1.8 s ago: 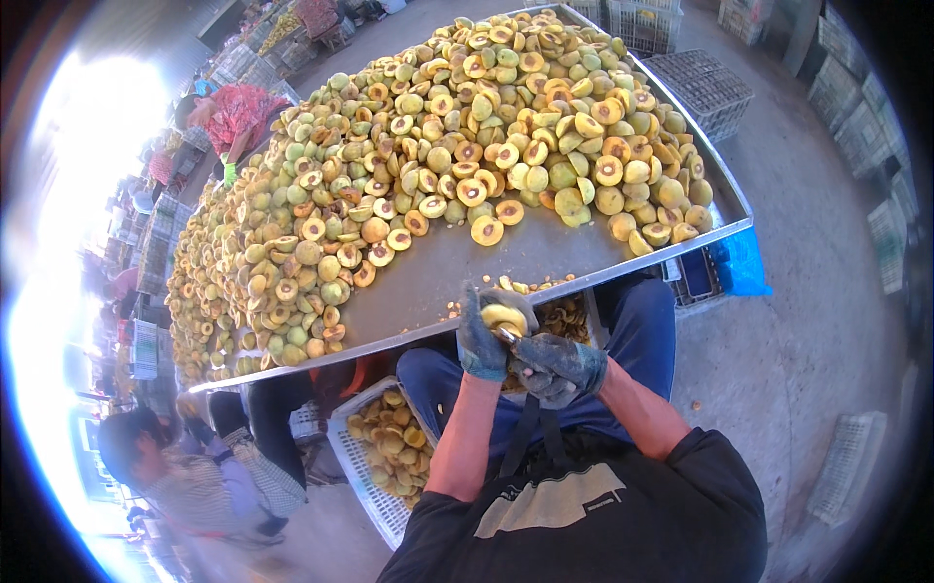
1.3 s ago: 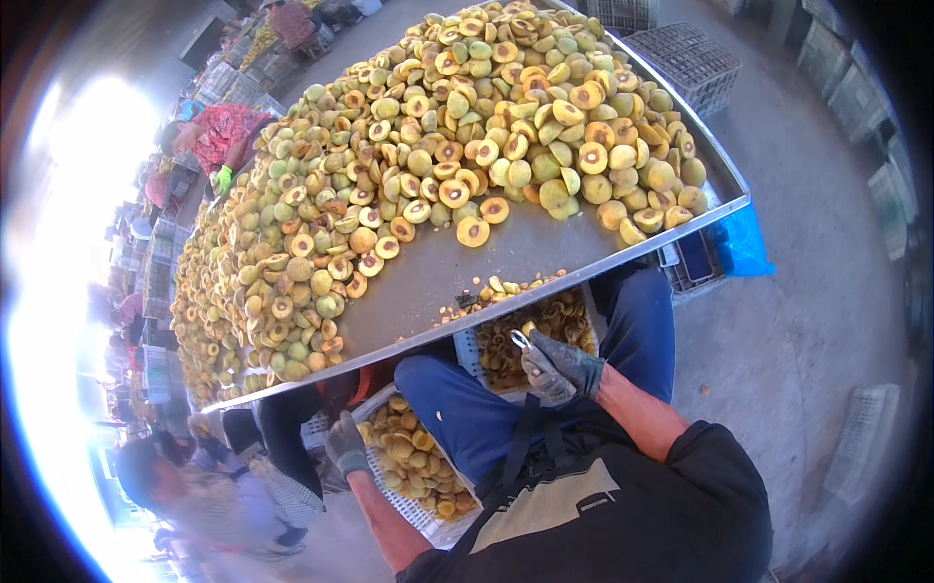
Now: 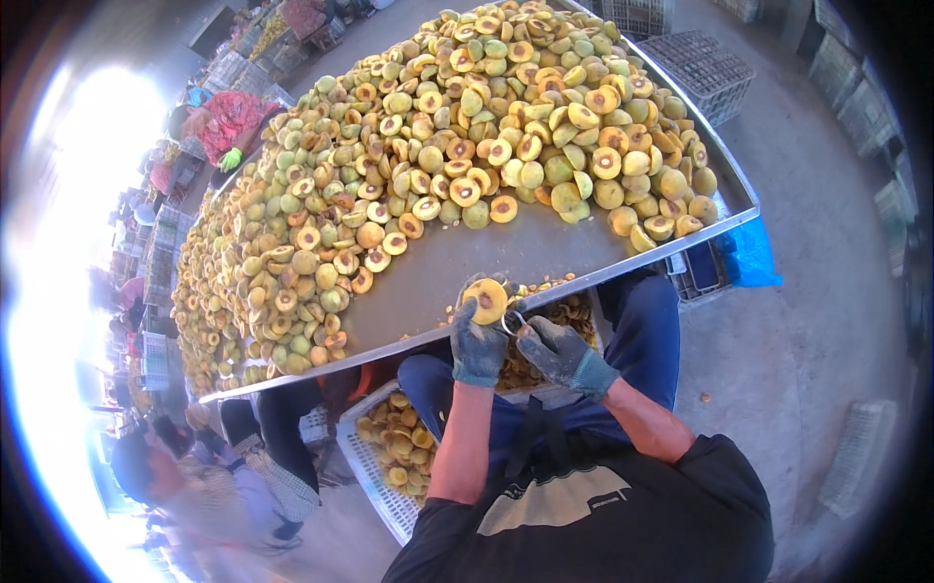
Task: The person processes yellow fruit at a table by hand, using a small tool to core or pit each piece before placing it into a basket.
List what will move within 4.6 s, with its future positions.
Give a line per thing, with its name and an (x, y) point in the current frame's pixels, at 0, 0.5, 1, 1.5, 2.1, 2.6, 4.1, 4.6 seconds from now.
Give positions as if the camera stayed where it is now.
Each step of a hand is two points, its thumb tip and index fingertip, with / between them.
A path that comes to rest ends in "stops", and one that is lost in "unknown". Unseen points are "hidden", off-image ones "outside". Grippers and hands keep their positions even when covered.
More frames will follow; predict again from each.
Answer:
metal loop pitting tool: (514, 322) (505, 319) (506, 318) (505, 328) (501, 338) (497, 351) (536, 328) (562, 317)
yellow peach half: (485, 300) (494, 320) (493, 319) (490, 324) (495, 324) (491, 340) hidden hidden
yellow peach half: (565, 197) (565, 197) (565, 197) (565, 197) (565, 197) (565, 197) (565, 197) (549, 212)
left hand: (486, 301)/(484, 279) (465, 308)/(493, 286) (458, 308)/(492, 293) (458, 304)/(492, 295) (456, 300)/(483, 302) (456, 319)/(498, 314) (506, 249)/(496, 231) (553, 215)/(542, 196)
right hand: (524, 337)/(526, 338) (514, 335)/(521, 323) (511, 332)/(517, 317) (508, 339)/(509, 331) (507, 351)/(505, 360) (513, 361)/(518, 384) (550, 329)/(541, 357) (570, 324)/(559, 351)

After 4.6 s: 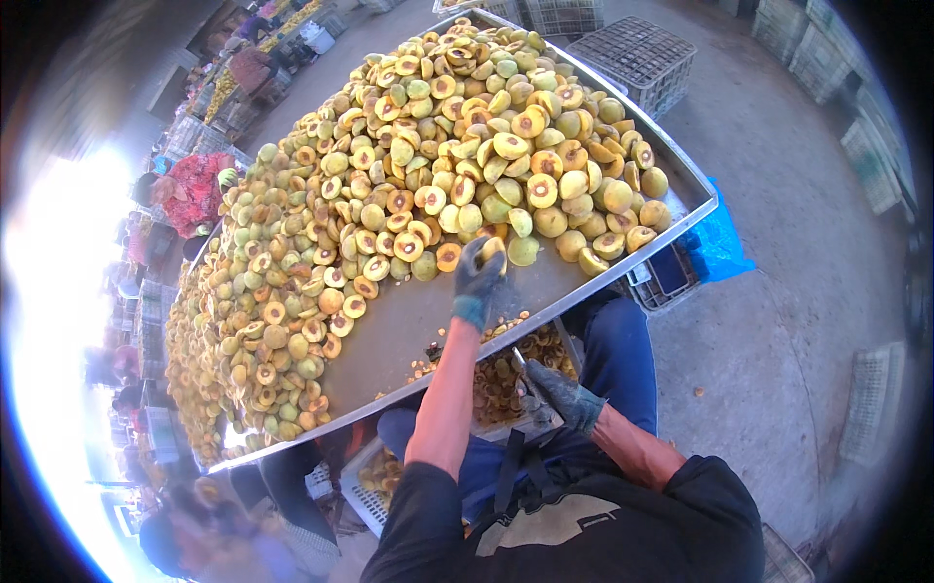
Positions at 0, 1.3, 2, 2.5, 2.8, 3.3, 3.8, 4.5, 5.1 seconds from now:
metal loop pitting tool: (520, 359) (462, 375) (457, 390) (460, 387) (462, 385) (465, 384) (457, 386) (465, 394) (487, 383)
yellow peach half: (490, 254) (449, 376) (446, 387) (446, 382) (446, 380) (447, 378) (452, 370) (454, 384) (364, 441)
left hand: (496, 256)/(482, 237) (460, 373)/(443, 345) (410, 372)/(441, 360) (411, 367)/(441, 358) (413, 366)/(438, 357) (412, 361)/(437, 356) (423, 344)/(456, 351) (409, 362)/(470, 368) (335, 433)/(351, 423)
right hand: (528, 364)/(521, 392) (474, 392)/(480, 380) (462, 409)/(472, 398) (463, 405)/(473, 398) (468, 400)/(469, 399) (468, 403)/(470, 399) (463, 392)/(474, 410) (476, 392)/(495, 413) (499, 371)/(504, 408)

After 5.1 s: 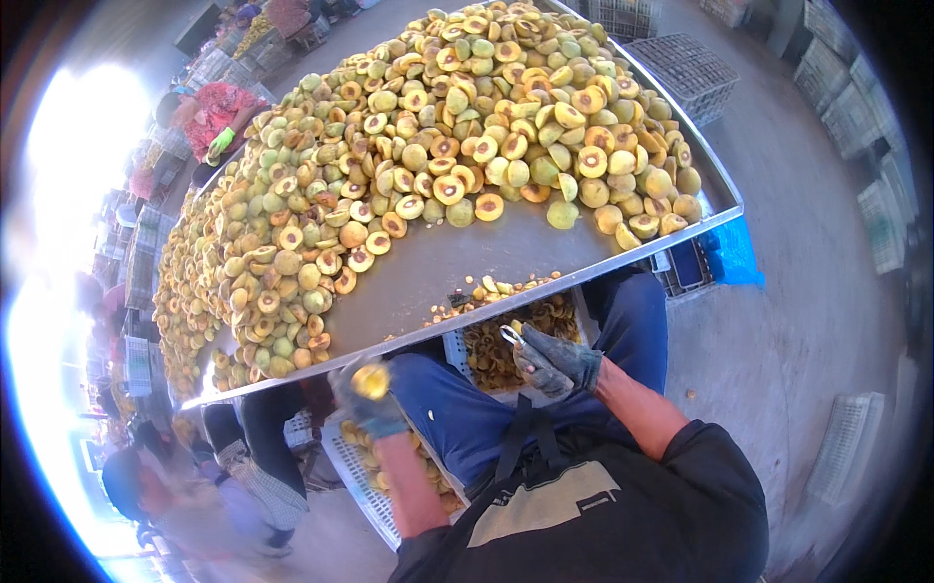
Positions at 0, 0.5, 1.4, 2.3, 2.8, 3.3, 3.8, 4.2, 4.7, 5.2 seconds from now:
metal loop pitting tool: (512, 335) (509, 338) (528, 316) (499, 316) (498, 321) (496, 326) (492, 343) (502, 340) (497, 360) (505, 323)
yellow-green peach half: (562, 214) (562, 214) (492, 271) (491, 314) (491, 316) (489, 315) (493, 328) (493, 323) (366, 400) hidden
left hand: (339, 370)/(357, 362) (397, 338)/(391, 325) (495, 281)/(489, 250) (465, 302)/(488, 292) (451, 297)/(491, 292) (457, 296)/(480, 291) (464, 296)/(498, 313) (452, 296)/(491, 297) (368, 382)/(362, 378) (409, 310)/(400, 297)
right hand: (525, 325)/(525, 363) (519, 342)/(514, 367) (538, 324)/(527, 344) (510, 328)/(514, 328) (506, 336)/(508, 336) (500, 347)/(499, 345) (501, 360)/(499, 364) (514, 343)/(532, 376) (506, 351)/(520, 377) (520, 322)/(513, 351)

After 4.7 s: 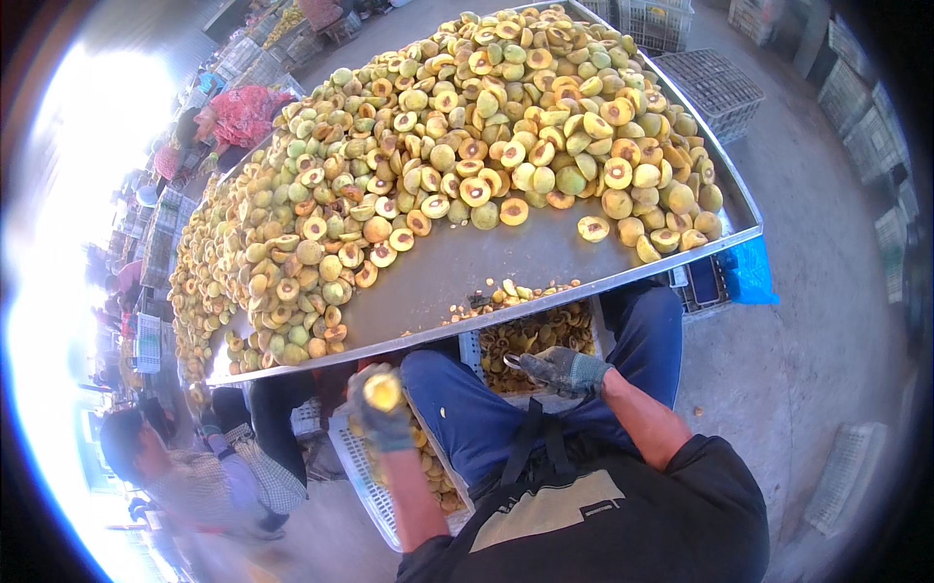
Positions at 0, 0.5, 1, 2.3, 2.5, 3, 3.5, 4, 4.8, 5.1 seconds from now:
metal loop pitting tool: (514, 361) (525, 325) (547, 330) (523, 342) (518, 342) (524, 339) (521, 354) (513, 359) (508, 345) (517, 342)
yellow peach half: (514, 211) (514, 211) (518, 215) (508, 338) (508, 341) (513, 336) (515, 341) (508, 348) hidden hidden
left hand: (384, 373)/(378, 369) (431, 306)/(423, 293) (526, 229)/(513, 212) (477, 320)/(516, 315) (484, 322)/(517, 315) (482, 317)/(516, 313) (492, 321)/(526, 326) (481, 312)/(520, 337) (372, 356)/(368, 352) (488, 237)/(474, 216)
right hand: (523, 354)/(535, 381) (539, 325)/(530, 354) (558, 331)/(549, 362) (530, 353)/(529, 348) (526, 356)/(532, 354) (530, 355)/(529, 359) (524, 358)/(528, 384) (526, 364)/(538, 394) (514, 348)/(526, 376) (527, 344)/(528, 368)

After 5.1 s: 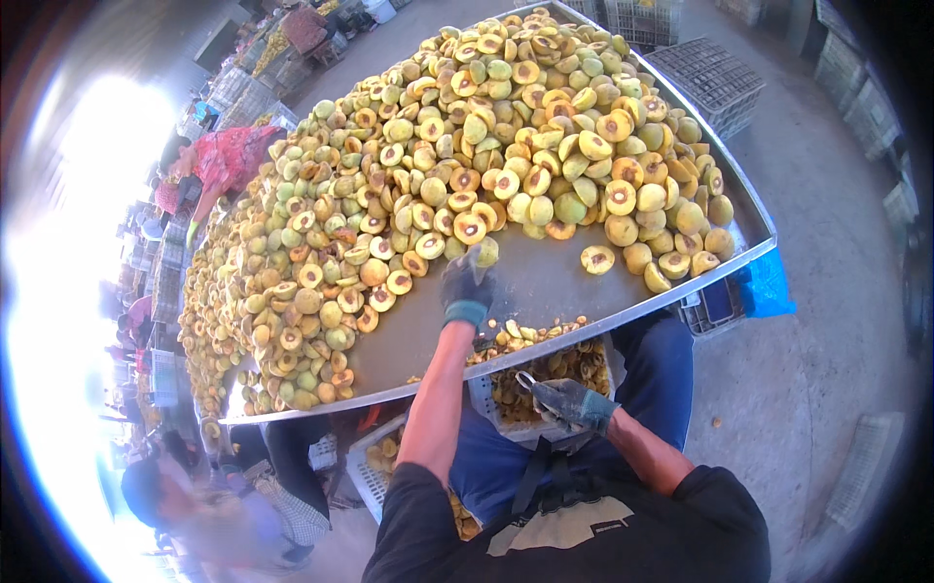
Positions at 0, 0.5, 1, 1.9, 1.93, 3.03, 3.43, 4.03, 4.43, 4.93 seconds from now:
metal loop pitting tool: (525, 382) (534, 372) (522, 374) (529, 381) (529, 381) (529, 396) (525, 383) (544, 372) (519, 377) (514, 369)
yellow-green peach half: (483, 252) (481, 290) (505, 384) (519, 378) (520, 379) (398, 416) hidden hidden hidden hidden
yellow peach half: (468, 227) (468, 227) (468, 227) (468, 227) (468, 227) (468, 227) (468, 227) (497, 267) (471, 358) (479, 392)
left hand: (493, 271)/(477, 248) (478, 284)/(477, 275) (531, 376)/(505, 353) (492, 361)/(519, 351) (493, 363)/(521, 353) (400, 401)/(392, 396) (397, 375)/(388, 364) (508, 265)/(505, 254) (455, 333)/(487, 319) (472, 353)/(500, 337)
right hand: (536, 384)/(538, 406) (545, 378)/(540, 399) (534, 391)/(533, 383) (537, 397)/(531, 403) (537, 397)/(530, 404) (539, 393)/(550, 421) (535, 382)/(537, 410) (556, 374)/(555, 401) (530, 391)/(533, 399) (523, 385)/(524, 381)

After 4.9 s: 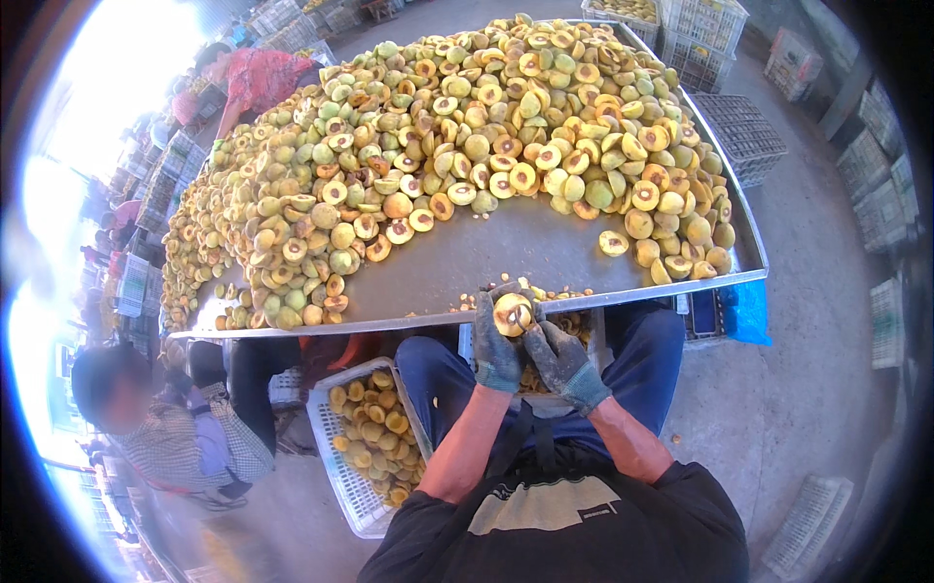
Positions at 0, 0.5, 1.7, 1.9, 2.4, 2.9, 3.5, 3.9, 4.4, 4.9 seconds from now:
metal loop pitting tool: (524, 318) (526, 320) (539, 348) (539, 337) (528, 320) (530, 344) (549, 336) (540, 336) (558, 326) (517, 336)
yellow peach half: (511, 313) (523, 311) (511, 325) (501, 324) (518, 334) (359, 436) hidden hidden hidden hidden
yellow peach half: hidden hidden hidden hidden hidden hidden hidden hidden (505, 297) (478, 331)
left hand: (487, 295)/(516, 285) (496, 295)/(525, 290) (486, 299)/(520, 302) (475, 303)/(504, 299) (500, 330)/(508, 322) (332, 388)/(331, 386) (443, 210)/(434, 198) (463, 242)/(463, 240) (510, 295)/(503, 277) (445, 316)/(474, 299)
right hand: (532, 332)/(529, 333) (534, 336)/(525, 343) (555, 347)/(550, 380) (553, 339)/(549, 368) (521, 348)/(524, 347) (537, 364)/(541, 354) (544, 357)/(556, 353) (538, 363)/(547, 361) (553, 350)/(555, 349) (526, 354)/(530, 348)

